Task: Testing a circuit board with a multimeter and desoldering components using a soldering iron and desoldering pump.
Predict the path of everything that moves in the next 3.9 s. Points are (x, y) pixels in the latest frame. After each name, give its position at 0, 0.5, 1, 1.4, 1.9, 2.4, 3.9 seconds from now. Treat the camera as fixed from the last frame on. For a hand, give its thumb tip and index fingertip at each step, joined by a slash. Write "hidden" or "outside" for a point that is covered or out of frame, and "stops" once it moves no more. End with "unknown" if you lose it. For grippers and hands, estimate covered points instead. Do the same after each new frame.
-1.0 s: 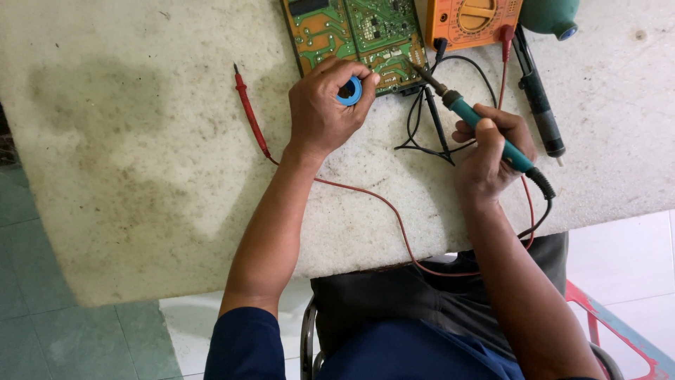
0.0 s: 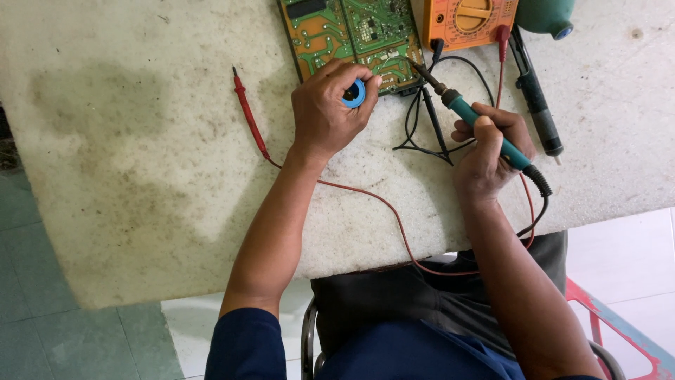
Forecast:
teal soldering iron: (479, 125) (479, 117) (481, 116) (479, 116) (479, 116) (572, 108) outside
small blue solder spool: (352, 93) (359, 71) (361, 74) (360, 73) (363, 73) (321, 58) (287, 54)
left hand: (377, 77)/(368, 85) (383, 56)/(375, 71) (384, 63)/(378, 73) (382, 62)/(378, 73) (384, 63)/(379, 72) (348, 39)/(343, 41) (310, 23)/(299, 27)
right hand: (485, 122)/(473, 112) (487, 114)/(476, 101) (486, 109)/(474, 100) (485, 111)/(474, 99) (485, 109)/(474, 97) (595, 102)/(586, 83) outside

